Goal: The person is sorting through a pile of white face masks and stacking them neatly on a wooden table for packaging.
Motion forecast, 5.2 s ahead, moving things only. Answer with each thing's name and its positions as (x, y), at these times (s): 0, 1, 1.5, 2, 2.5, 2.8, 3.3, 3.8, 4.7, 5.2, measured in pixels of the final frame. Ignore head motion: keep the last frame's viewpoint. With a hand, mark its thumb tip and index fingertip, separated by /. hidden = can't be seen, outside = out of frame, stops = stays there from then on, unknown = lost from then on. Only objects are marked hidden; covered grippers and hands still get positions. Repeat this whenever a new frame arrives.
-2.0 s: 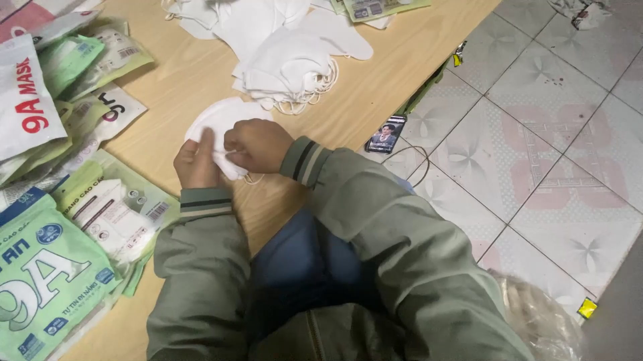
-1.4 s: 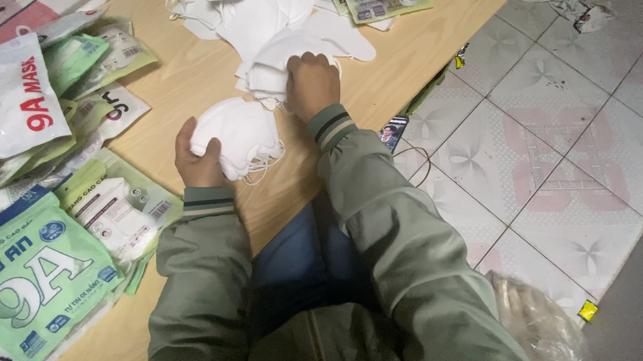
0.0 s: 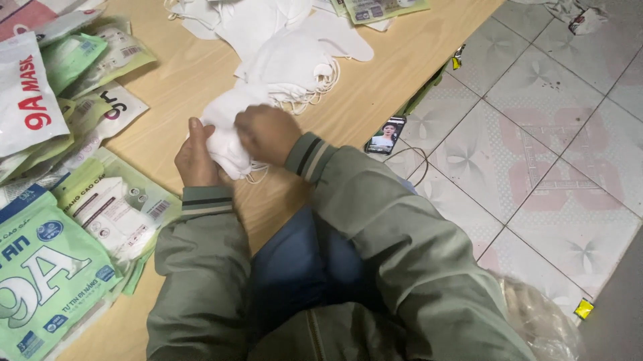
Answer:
white face mask: (289, 60) (273, 51) (234, 129) hidden hidden hidden hidden hidden hidden hidden
white face mask: hidden hidden (288, 59) (271, 47) (225, 130) (233, 133) hidden hidden hidden hidden
white face mask: hidden hidden hidden hidden (279, 73) (274, 71) (250, 80) (224, 135) hidden hidden
white face mask: hidden hidden hidden hidden hidden hidden hidden (280, 62) (218, 93) (234, 135)
left hand: (193, 119)/(216, 130) (211, 133)/(213, 130) (208, 136)/(204, 132) (211, 142)/(213, 133) (203, 137)/(207, 139) (202, 137)/(196, 130) (174, 136)/(167, 131) (213, 134)/(178, 118) (174, 127)/(204, 126) (205, 136)/(204, 146)
right hand: (241, 130)/(247, 134) (285, 72)/(285, 75) (259, 101)/(254, 96) (281, 70)/(279, 70) (223, 140)/(222, 132) (281, 88)/(294, 52) (261, 58)/(262, 56) (237, 104)/(235, 101) (230, 99)/(233, 98) (280, 93)/(269, 77)

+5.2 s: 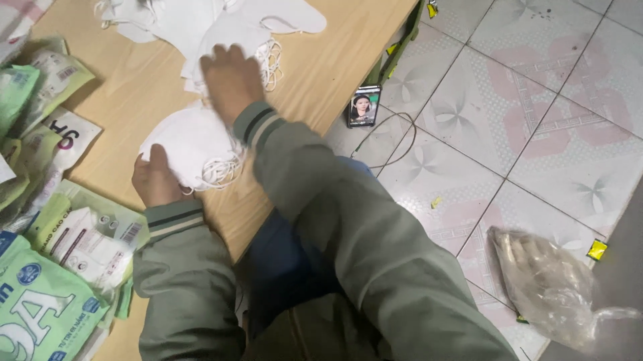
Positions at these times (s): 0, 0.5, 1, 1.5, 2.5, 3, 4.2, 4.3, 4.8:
stack of white face masks: (193, 147) (193, 148) (180, 160) (197, 146) (192, 150) (187, 139) (199, 141) (199, 140) (196, 162)
white face mask: hidden (218, 50) (167, 143) (187, 140) hidden hidden hidden hidden hidden
white face mask: hidden hidden (222, 51) (225, 47) (176, 139) (163, 131) hidden hidden hidden
white face mask: hidden hidden hidden hidden hidden hidden (228, 50) (228, 45) (152, 145)
left hand: (158, 147)/(161, 158) (169, 152)/(165, 143) (118, 145)/(155, 141) (171, 146)/(161, 151) (161, 145)/(158, 144) (138, 150)/(127, 139) (166, 150)/(122, 143) (166, 151)/(106, 142) (112, 151)/(141, 136)
right hand: (228, 84)/(212, 69) (242, 72)/(237, 74) (170, 133)/(177, 135) (249, 82)/(236, 69) (178, 98)/(179, 96) (227, 62)/(229, 68) (248, 79)/(235, 75) (243, 78)/(229, 73) (170, 130)/(177, 133)

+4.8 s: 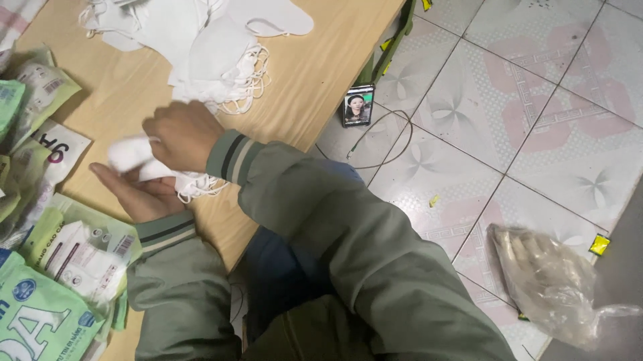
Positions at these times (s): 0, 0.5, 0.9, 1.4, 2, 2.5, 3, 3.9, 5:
stack of white face masks: (183, 172) (185, 149) (186, 149) (187, 156) (182, 144) (179, 143) (177, 158) (175, 157) (163, 135)
white face mask: (139, 155) (168, 148) hidden hidden hidden hidden hidden hidden hidden
white face mask: hidden hidden (215, 46) (157, 90) (169, 135) hidden hidden hidden hidden
white face mask: hidden hidden hidden (216, 47) (211, 42) (204, 50) (147, 138) hidden hidden
left hand: (94, 166)/(126, 148) (156, 156)/(123, 149) (151, 160)/(112, 142) (139, 148)/(157, 146) (138, 153)/(139, 146) (136, 153)/(144, 147) (123, 150)/(135, 142) (141, 159)/(109, 147) (135, 142)/(140, 137)
right hand: (156, 139)/(164, 142) (220, 70)/(212, 65) (240, 73)/(231, 74) (162, 107)/(161, 107) (243, 87)/(215, 80) (224, 60)/(224, 66) (162, 127)/(158, 119) (184, 91)/(182, 84) (158, 149)/(148, 136)

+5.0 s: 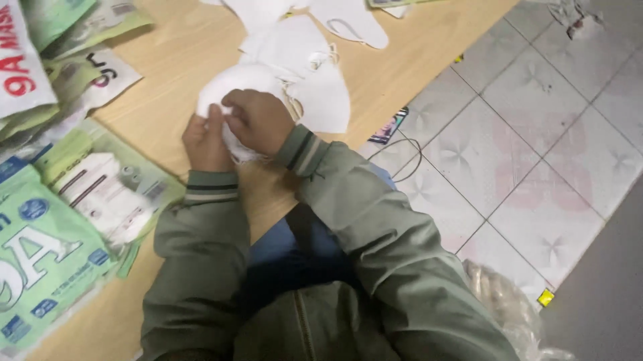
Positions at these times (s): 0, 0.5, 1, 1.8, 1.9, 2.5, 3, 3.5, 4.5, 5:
stack of white face masks: (239, 105) (248, 121) (252, 123) (250, 131) (249, 132) (239, 129) (237, 124) (241, 123) (241, 119) (245, 117)
white face mask: (321, 100) (311, 108) (296, 77) (250, 125) hidden hidden hidden hidden hidden hidden
white face mask: hidden hidden hidden hidden (274, 57) (281, 28) (222, 106) (236, 112) hidden hidden
left hand: (213, 103)/(217, 99) (214, 111)/(213, 106) (219, 116)/(220, 104) (222, 119)/(221, 113) (217, 122)/(214, 113) (195, 113)/(191, 116) (198, 118)/(158, 103) (206, 118)/(209, 106) (204, 111)/(210, 121) (221, 115)/(218, 104)
right hand: (228, 116)/(223, 101) (323, 89)/(335, 69) (300, 53)/(294, 54) (241, 62)/(240, 53) (290, 39)/(288, 30) (299, 24)/(306, 22) (236, 71)/(243, 75) (300, 60)/(307, 48) (282, 49)/(287, 40) (302, 54)/(297, 51)

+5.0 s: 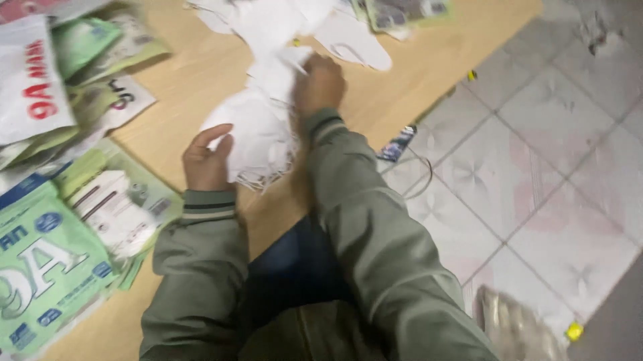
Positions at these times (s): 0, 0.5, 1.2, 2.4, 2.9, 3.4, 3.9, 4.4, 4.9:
stack of white face masks: (253, 138) (239, 141) (253, 137) (249, 132) (255, 135) (250, 138) (256, 138) (259, 139) (243, 144)
white face mask: (281, 72) (223, 126) (238, 127) hidden hidden hidden hidden hidden hidden
white face mask: hidden hidden hidden (280, 76) (278, 41) (235, 127) (245, 128) hidden hidden
white face mask: hidden hidden hidden hidden hidden (296, 70) (280, 76) (283, 42) (222, 126)
left hand: (230, 137)/(228, 126) (212, 131)/(213, 121) (220, 133)/(201, 123) (215, 133)/(199, 122) (217, 133)/(216, 127) (212, 133)/(214, 129) (224, 138)/(212, 127) (218, 133)/(221, 129) (207, 133)/(210, 132)
right hand: (309, 76)/(304, 73) (227, 120)/(231, 97) (309, 85)/(316, 75) (293, 82)/(310, 73) (298, 53)/(302, 54) (245, 100)/(247, 97) (301, 91)/(301, 87) (299, 61)/(297, 60) (245, 116)/(240, 114)

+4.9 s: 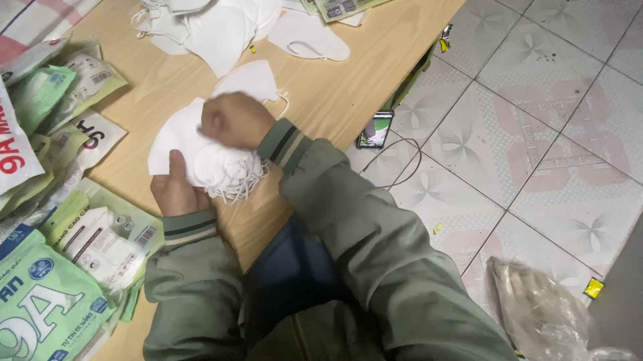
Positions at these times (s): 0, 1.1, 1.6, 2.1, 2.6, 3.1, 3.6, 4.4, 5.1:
stack of white face masks: (211, 155) (219, 159) (232, 131) (267, 74) stops
small stack of white face masks: hidden (172, 148) (122, 150) (165, 143) (215, 157) (214, 164) (210, 154) (199, 156) (211, 151)
white face mask: (249, 81) (173, 88) (120, 146) hidden hidden hidden hidden hidden hidden
white face mask: hidden hidden hidden hidden (261, 65) (194, 116) (207, 148) hidden hidden
white face mask: hidden hidden hidden hidden hidden (268, 66) (260, 59) (191, 138) (208, 146)
left hand: (172, 151)/(178, 149) (153, 155)/(153, 147) (108, 171)/(109, 155) (145, 159)/(152, 142) (193, 159)/(160, 139) (179, 144)/(191, 139) (182, 158)/(166, 149) (162, 147)/(181, 144) (187, 158)/(183, 143)
right hand: (207, 127)/(203, 127) (216, 89)/(212, 95) (185, 183)/(180, 158) (245, 115)/(234, 95) (274, 81)/(276, 74) (204, 117)/(215, 115) (253, 97)/(253, 85) (205, 136)/(212, 142) (267, 103)/(262, 96)

